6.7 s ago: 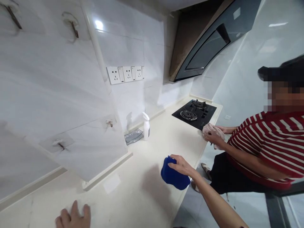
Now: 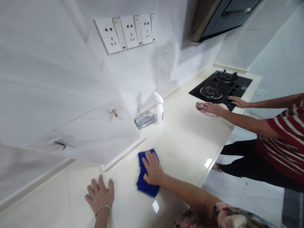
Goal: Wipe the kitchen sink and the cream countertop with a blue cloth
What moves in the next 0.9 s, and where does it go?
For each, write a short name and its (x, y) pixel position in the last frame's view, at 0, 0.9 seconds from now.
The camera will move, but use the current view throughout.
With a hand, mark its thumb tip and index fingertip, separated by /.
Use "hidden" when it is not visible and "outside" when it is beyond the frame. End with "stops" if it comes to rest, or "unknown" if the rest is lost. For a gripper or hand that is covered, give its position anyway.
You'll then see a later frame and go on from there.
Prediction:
blue cloth: (148, 173) (183, 141)
right hand: (143, 176)/(142, 159) (180, 139)/(186, 130)

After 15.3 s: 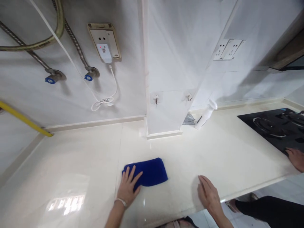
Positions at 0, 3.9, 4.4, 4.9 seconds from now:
blue cloth: (145, 173) (139, 125) (138, 141) (141, 161)
left hand: (136, 183)/(141, 172) (140, 125)/(143, 123) (140, 143)/(141, 134) (142, 162)/(143, 152)

